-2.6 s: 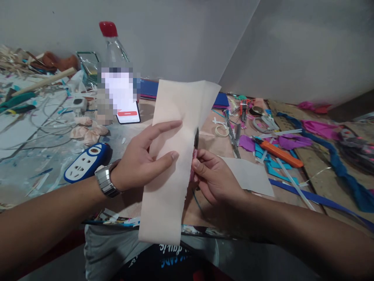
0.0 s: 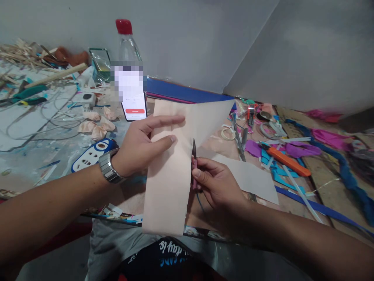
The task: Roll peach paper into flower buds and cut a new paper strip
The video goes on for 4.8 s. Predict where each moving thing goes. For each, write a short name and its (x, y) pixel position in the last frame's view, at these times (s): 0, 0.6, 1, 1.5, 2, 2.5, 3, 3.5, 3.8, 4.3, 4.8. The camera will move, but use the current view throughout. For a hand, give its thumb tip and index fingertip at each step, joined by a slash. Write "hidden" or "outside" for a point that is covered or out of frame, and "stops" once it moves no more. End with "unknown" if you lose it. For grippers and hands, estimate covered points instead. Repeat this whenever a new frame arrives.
pink thread snips: (194, 162) (194, 162) (195, 160) (194, 162) (196, 160) (196, 160) (197, 159) (198, 157) (198, 158) (200, 156) (202, 156)
left hand: (176, 137)/(184, 118) (177, 139)/(184, 119) (177, 138)/(185, 118) (176, 140)/(184, 115) (178, 145)/(186, 118) (178, 145)/(187, 119) (180, 147)/(188, 122) (180, 148)/(191, 124) (180, 148)/(190, 124) (181, 149)/(189, 126) (182, 150)/(190, 128)
right hand: (189, 169)/(188, 165) (190, 169)/(190, 166) (190, 169)/(190, 166) (188, 172)/(190, 163) (191, 167)/(190, 162) (192, 166)/(191, 163) (193, 165)/(192, 162) (194, 163)/(193, 161) (193, 164)/(193, 162) (195, 162)/(196, 162) (197, 161)/(197, 162)

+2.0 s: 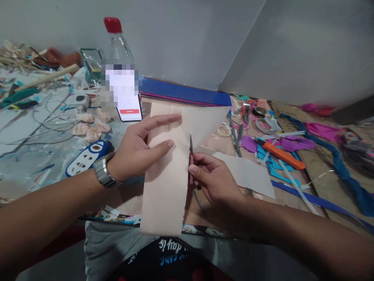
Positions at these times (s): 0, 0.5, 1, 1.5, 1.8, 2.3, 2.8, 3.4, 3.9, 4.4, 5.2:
pink thread snips: (191, 158) (190, 158) (192, 157) (189, 156) (189, 156) (190, 154) (193, 153) (195, 152) (197, 150) (200, 146) hidden
left hand: (173, 143)/(179, 117) (173, 144)/(181, 117) (174, 145)/(182, 120) (175, 146)/(184, 122) (175, 146)/(184, 122) (175, 148)/(183, 124) (176, 149)/(184, 126) (177, 152)/(186, 128) (179, 155)/(189, 133) (180, 158)/(190, 137) (165, 126)/(149, 88)
right hand: (186, 165)/(186, 160) (187, 164)/(187, 162) (188, 163)/(188, 160) (189, 162)/(189, 159) (189, 162)/(189, 161) (190, 160)/(192, 160) (191, 159)/(193, 160) (192, 158)/(194, 158) (194, 156)/(195, 156) (196, 153)/(195, 152) (182, 178)/(180, 169)

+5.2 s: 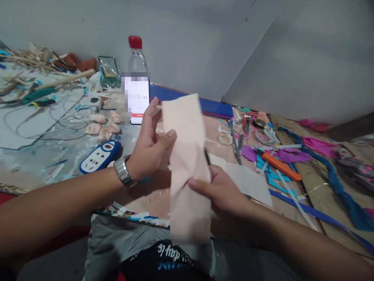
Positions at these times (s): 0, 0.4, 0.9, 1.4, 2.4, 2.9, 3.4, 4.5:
pink thread snips: (207, 158) (203, 133) (199, 116) (198, 106) (202, 107) stops
thick folded peach paper: (188, 165) (194, 116) (197, 88) (205, 107) (209, 108) stops
thin translucent peach paper strip: (240, 179) (240, 179) (240, 179) (240, 179) (219, 180) (218, 177) (213, 163) (218, 132)
left hand: (176, 132)/(164, 98) (180, 141)/(177, 116) (187, 172)/(191, 170) (183, 177)/(190, 174) (180, 151)/(184, 147) (182, 146)/(188, 134) (191, 158)/(180, 113) (179, 139)/(178, 127)

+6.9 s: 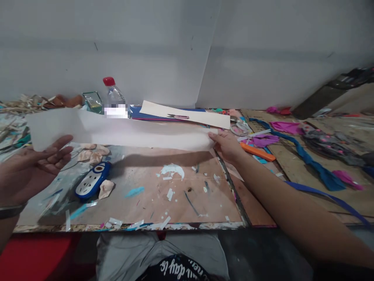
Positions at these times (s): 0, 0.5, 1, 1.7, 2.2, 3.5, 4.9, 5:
thin translucent peach paper strip: (126, 133) (126, 158) (140, 162) (125, 161) (129, 159) (124, 161) (118, 174) (118, 174)
right hand: (207, 133)/(205, 139) (192, 153)/(202, 158) (189, 158)/(197, 163) (187, 159)/(194, 162) (186, 161)/(189, 166) (186, 164)/(190, 164) (186, 164)/(183, 159) (185, 165)/(182, 160)

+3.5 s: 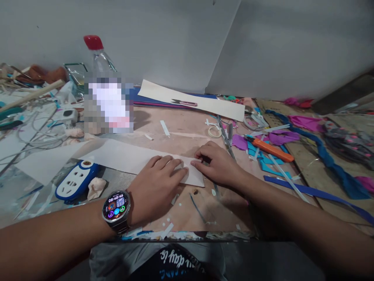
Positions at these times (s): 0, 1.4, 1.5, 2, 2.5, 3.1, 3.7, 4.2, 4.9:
thin translucent peach paper strip: (118, 155) (111, 172) (111, 171) (109, 170) (108, 170) (109, 169) (108, 170) (111, 170) (113, 170)
left hand: (182, 187)/(188, 173) (167, 184)/(181, 163) (168, 183)/(181, 164) (171, 186)/(180, 164) (173, 187)/(180, 165) (182, 186)/(179, 171) (185, 194)/(183, 174) (185, 192)/(183, 173) (186, 191)/(185, 170)
right hand: (193, 161)/(197, 162) (192, 162)/(189, 155) (191, 163)/(188, 156) (182, 164)/(181, 160) (184, 160)/(188, 160) (179, 158)/(187, 159) (184, 164)/(186, 165) (191, 168)/(185, 167) (189, 170)/(184, 167)

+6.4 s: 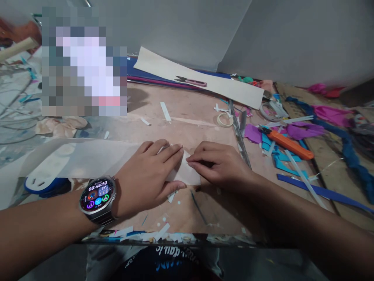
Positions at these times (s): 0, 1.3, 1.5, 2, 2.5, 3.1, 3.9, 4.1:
left hand: (186, 182)/(184, 153) (184, 178)/(186, 151) (185, 179)/(186, 152) (183, 178)/(185, 148) (184, 177)/(187, 153) (184, 183)/(187, 158) (185, 184)/(184, 166) (185, 184)/(182, 169)
right hand: (191, 161)/(185, 163) (204, 164)/(185, 163) (204, 164)/(184, 164) (202, 164)/(184, 164) (203, 164)/(184, 164) (203, 163)/(185, 165) (206, 159)/(195, 165) (207, 159)/(197, 166)

